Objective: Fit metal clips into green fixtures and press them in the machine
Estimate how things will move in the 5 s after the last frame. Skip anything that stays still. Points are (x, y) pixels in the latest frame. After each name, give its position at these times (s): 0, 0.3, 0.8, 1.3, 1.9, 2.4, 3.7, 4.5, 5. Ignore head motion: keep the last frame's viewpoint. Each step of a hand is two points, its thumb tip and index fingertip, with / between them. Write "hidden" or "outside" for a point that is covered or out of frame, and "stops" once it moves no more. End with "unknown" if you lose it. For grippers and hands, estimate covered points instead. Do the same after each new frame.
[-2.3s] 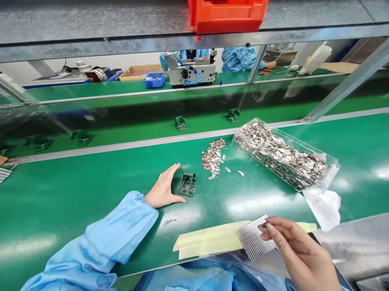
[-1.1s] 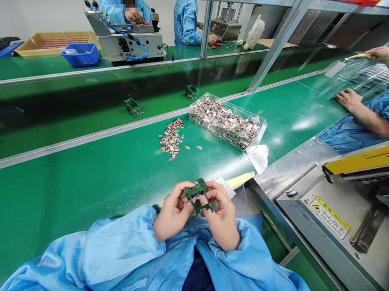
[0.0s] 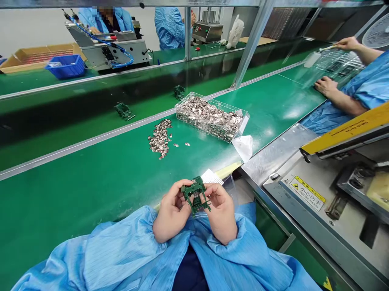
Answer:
green plastic fixture: (196, 196) (210, 171) (211, 168) (210, 169) (216, 175) (215, 176) hidden outside hidden
green plastic fixture: hidden hidden hidden outside outside outside outside (269, 201) (272, 198)
left hand: (195, 198)/(193, 185) (217, 178)/(208, 166) (216, 174)/(208, 163) (215, 172)/(208, 162) (212, 177)/(212, 166) (214, 178)/(214, 168) outside (273, 211)/(287, 196) (273, 209)/(286, 195)
right hand: (198, 195)/(205, 198) (232, 192)/(228, 194) (217, 187)/(211, 197) (212, 199)/(213, 207) (219, 175)/(217, 176) (220, 176)/(225, 172) unknown

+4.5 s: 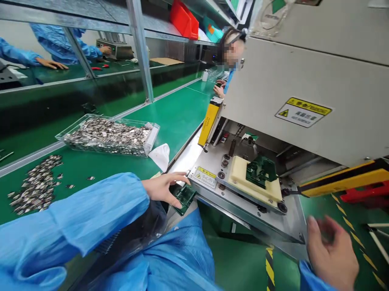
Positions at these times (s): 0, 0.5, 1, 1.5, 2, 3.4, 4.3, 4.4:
green plastic fixture: (184, 196) (187, 192) outside outside outside stops
green plastic fixture: hidden hidden hidden hidden hidden (15, 245) (87, 234) (88, 234)
small metal clip: (91, 178) (91, 178) (91, 178) (91, 175) hidden (47, 234) hidden hidden
left hand: (179, 207)/(189, 186) (181, 205)/(189, 185) outside outside unknown

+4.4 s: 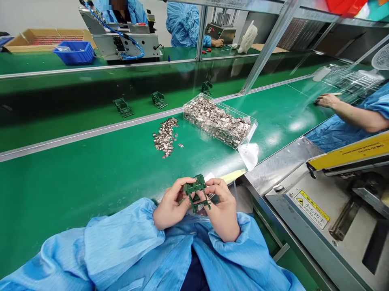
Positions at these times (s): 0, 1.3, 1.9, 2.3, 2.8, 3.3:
green plastic fixture: (198, 192) (208, 176) (217, 175) (216, 175) (220, 179) (222, 180)
left hand: (195, 196)/(196, 182) (218, 184)/(210, 174) (223, 179)/(216, 168) (222, 178)/(215, 168) (219, 184)/(218, 172) (219, 186)/(219, 173)
right hand: (201, 191)/(201, 196) (232, 196)/(226, 197) (220, 192)/(214, 200) (213, 206)/(214, 212) (227, 185)/(225, 183) (222, 180)/(221, 182)

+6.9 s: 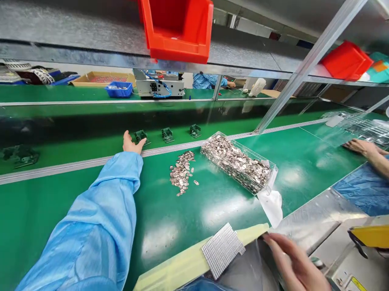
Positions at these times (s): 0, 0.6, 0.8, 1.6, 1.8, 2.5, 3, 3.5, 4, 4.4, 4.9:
green plastic fixture: (140, 137) (152, 135) stops
green plastic fixture: (22, 155) (22, 155) (13, 152) (149, 205) (149, 205) (232, 264) (229, 264) (230, 261) (227, 259) (224, 260) (237, 281)
small metal clip: (196, 183) hidden hidden (216, 208) (222, 234) (235, 251) hidden hidden hidden hidden hidden
left hand: (144, 141)/(127, 132) (37, 154)/outside (30, 151)/(14, 151) (142, 210)/(134, 184) (151, 216)/(147, 180) (219, 259)/(214, 228) (217, 259)/(216, 231) (213, 251)/(215, 232) (211, 248)/(211, 231) (210, 247)/(210, 231) (210, 255)/(212, 236)

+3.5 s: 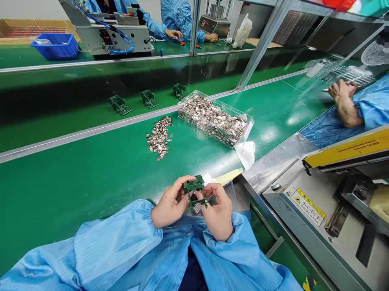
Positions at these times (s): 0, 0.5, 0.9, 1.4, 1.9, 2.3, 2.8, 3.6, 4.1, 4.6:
green plastic fixture: (195, 192) (193, 190) (190, 192) (199, 203) (232, 182) (232, 179) (227, 177) (224, 184) (337, 274) hidden
left hand: (193, 193)/(195, 180) (191, 192)/(192, 180) (190, 192)/(190, 181) (191, 197)/(193, 184) (218, 181)/(214, 168) (217, 178)/(212, 166) (214, 180)/(212, 167) (212, 186)/(215, 174) (230, 222)/(242, 194) outside
right hand: (200, 191)/(203, 192) (195, 191)/(201, 189) (193, 192)/(201, 194) (200, 196)/(206, 198) (218, 194)/(213, 198) (219, 192)/(213, 202) (215, 204)/(214, 209) (217, 182)/(219, 187) (249, 249)/(254, 204) unknown

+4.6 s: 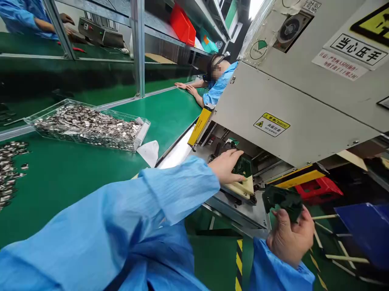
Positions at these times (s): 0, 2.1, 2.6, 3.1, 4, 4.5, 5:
green plastic fixture: (242, 166) outside outside stops

